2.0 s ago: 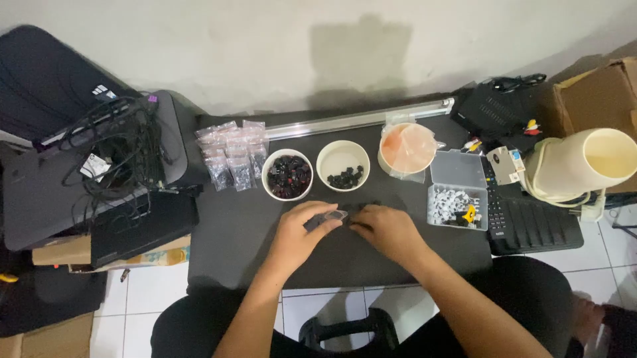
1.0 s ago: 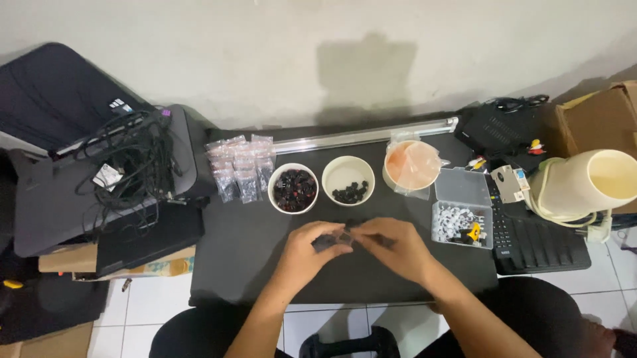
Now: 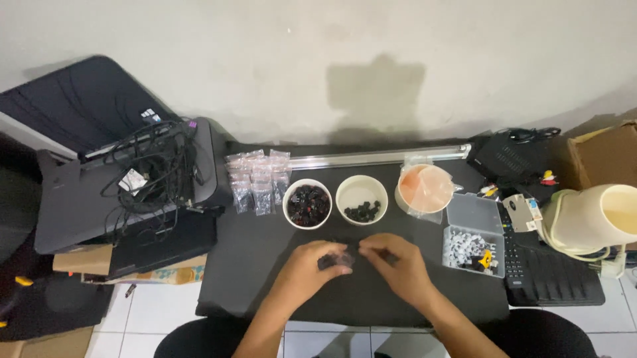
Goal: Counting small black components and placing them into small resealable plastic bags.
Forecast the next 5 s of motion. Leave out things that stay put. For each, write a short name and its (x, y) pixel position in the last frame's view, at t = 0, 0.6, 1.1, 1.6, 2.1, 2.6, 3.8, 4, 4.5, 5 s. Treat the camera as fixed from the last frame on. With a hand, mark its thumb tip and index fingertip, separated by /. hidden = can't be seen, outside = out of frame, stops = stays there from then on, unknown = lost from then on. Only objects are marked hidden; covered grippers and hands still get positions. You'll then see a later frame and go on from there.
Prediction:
small clear resealable bag: (336, 261) (333, 256) (328, 255) (329, 257) (333, 260) (337, 254) (356, 250) (357, 251) (357, 251) (349, 256)
small black component: hidden hidden (339, 267) (349, 263) (346, 255) hidden hidden hidden hidden hidden
left hand: (349, 270)/(348, 249) (348, 265)/(347, 246) (338, 262)/(339, 241) (340, 266)/(339, 246) (349, 271)/(347, 245) (351, 267)/(346, 237) (355, 250)/(353, 245) (354, 249)/(354, 245) (354, 248)/(357, 249) (363, 259)/(361, 250)
right hand: (366, 253)/(361, 248) (358, 260)/(349, 254) (341, 272)/(340, 261) (354, 271)/(351, 263) (356, 268)/(349, 252) (370, 257)/(362, 249) (368, 251)/(365, 246) stops

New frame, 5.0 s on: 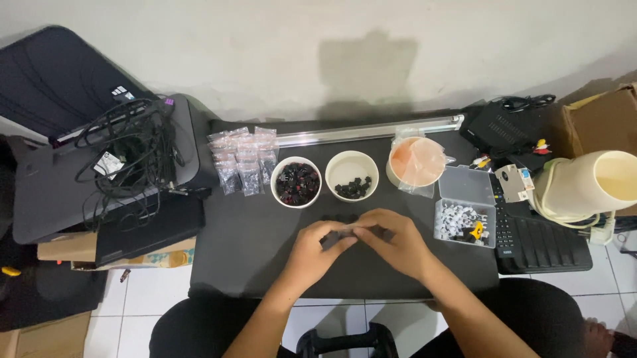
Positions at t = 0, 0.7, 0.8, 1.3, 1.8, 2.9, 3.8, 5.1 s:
small clear resealable bag: (340, 235) (348, 226) (348, 227) (299, 218) (246, 174) (262, 170) (247, 174) (261, 174)
left hand: (355, 237)/(353, 227) (354, 238)/(349, 226) (354, 239)/(348, 225) (292, 231)/(288, 217) (256, 191)/(250, 188) (269, 184)/(261, 185) (249, 193)/(242, 190) (311, 222)/(304, 223)
right hand: (358, 231)/(352, 226) (368, 217)/(364, 213) (368, 219)/(365, 213) (320, 218)/(317, 211) (258, 168)/(257, 167) (272, 158)/(274, 155) (254, 159)/(258, 156) (349, 230)/(348, 227)

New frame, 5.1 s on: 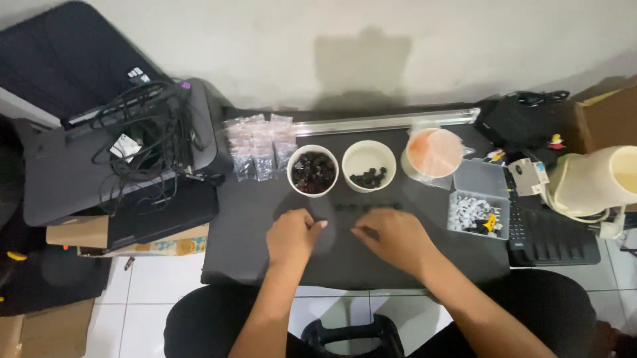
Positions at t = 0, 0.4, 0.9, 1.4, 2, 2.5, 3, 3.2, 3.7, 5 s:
small clear resealable bag: (424, 125) (424, 125) (424, 125) (424, 125) (423, 129) (416, 130) (427, 122) (430, 119) (382, 240) (376, 218)
left hand: (319, 223)/(311, 224) (346, 231)/(337, 230) (409, 228)/(393, 234) (417, 231)/(405, 237) (401, 225)/(390, 231) (397, 227)/(387, 233) (400, 230)/(388, 234) (396, 233)/(384, 237) (378, 240)/(374, 241) (369, 226)/(371, 223)
right hand: (360, 232)/(359, 228) (388, 244)/(386, 240) (463, 187)/(460, 194) (467, 158)/(463, 154) (442, 126)/(446, 124) (429, 131)/(433, 136) (447, 111)/(450, 119) (453, 111)/(460, 123) (391, 233)/(394, 233) (401, 214)/(395, 208)

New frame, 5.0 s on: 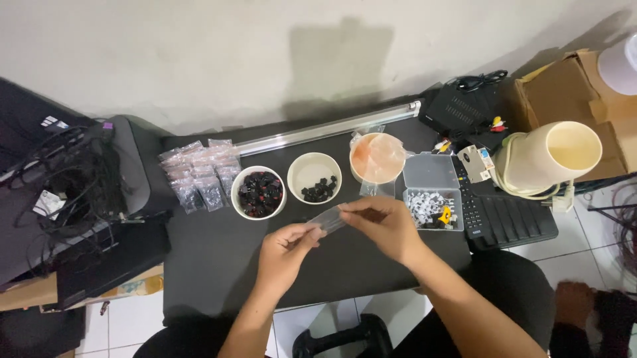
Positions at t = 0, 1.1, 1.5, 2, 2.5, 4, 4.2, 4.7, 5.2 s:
small clear resealable bag: (327, 221) (328, 239) (323, 237) (320, 236) (310, 234) (312, 254) (314, 254) (307, 254) (307, 248)
small black component: (353, 212) (353, 212) (353, 212) (353, 212) (353, 212) (326, 243) (327, 237) hidden hidden
left hand: (317, 231)/(321, 227) (332, 243)/(321, 233) (326, 238)/(316, 238) (330, 238)/(322, 222) (322, 235)/(317, 221) (333, 258)/(318, 233) (332, 262)/(319, 238) (324, 258)/(314, 238) (322, 251)/(313, 230)
right hand: (344, 216)/(339, 210) (336, 225)/(329, 221) (332, 233)/(325, 224) (332, 231)/(329, 223) (358, 210)/(354, 207) (333, 251)/(325, 242) (337, 246)/(330, 237) (342, 223)/(342, 213) (339, 219)/(336, 213)

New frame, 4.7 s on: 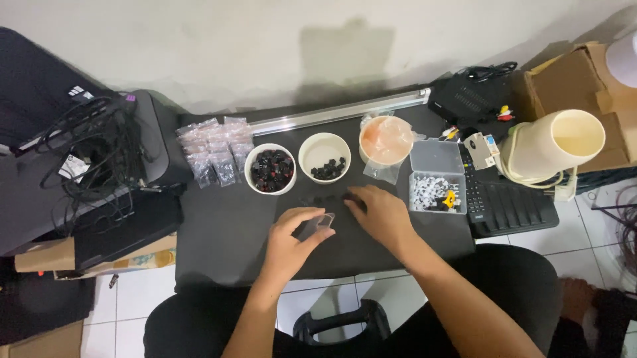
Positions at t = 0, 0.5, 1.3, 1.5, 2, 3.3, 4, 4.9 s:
small clear resealable bag: (317, 226) (316, 220) (304, 213) (301, 211) (312, 215) (298, 212) (279, 212) (304, 221)
small black component: (305, 201) hidden hidden hidden hidden hidden (307, 207) (316, 214)
left hand: (332, 231)/(323, 211) (331, 224)/(322, 204) (318, 216)/(308, 195) (315, 216)/(305, 196) (325, 221)/(316, 200) (312, 218)/(304, 196) (294, 216)/(285, 194) (319, 229)/(315, 204)
right hand: (350, 201)/(350, 193) (348, 196)/(345, 190) (342, 201)/(340, 193) (335, 203)/(335, 198) (333, 209)/(326, 197) (317, 209)/(310, 200) (312, 210)/(310, 204) (326, 218)/(315, 210)

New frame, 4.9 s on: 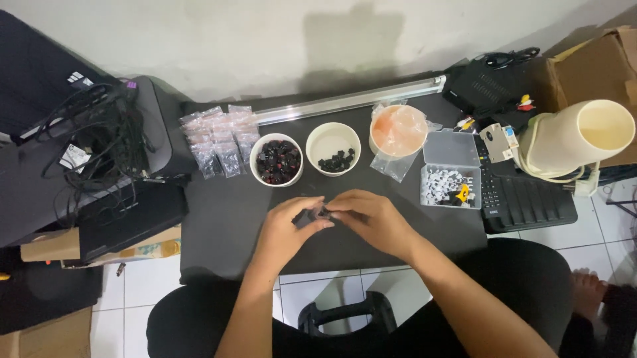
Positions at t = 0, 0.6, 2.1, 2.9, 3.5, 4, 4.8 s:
small clear resealable bag: (312, 216) (314, 214) (334, 204) (337, 208) (302, 207) (207, 177) (209, 171)
left hand: (327, 225)/(323, 199) (332, 223)/(321, 198) (328, 203)/(332, 203) (345, 215)/(339, 208) (294, 217)/(290, 209) (209, 191)/(201, 191) (225, 186)/(216, 181)
right hand: (335, 214)/(324, 206) (338, 215)/(328, 206) (343, 203)/(340, 198) (351, 202)/(349, 201) (317, 208)/(317, 203) (210, 171)/(218, 167) (206, 153)/(212, 150)

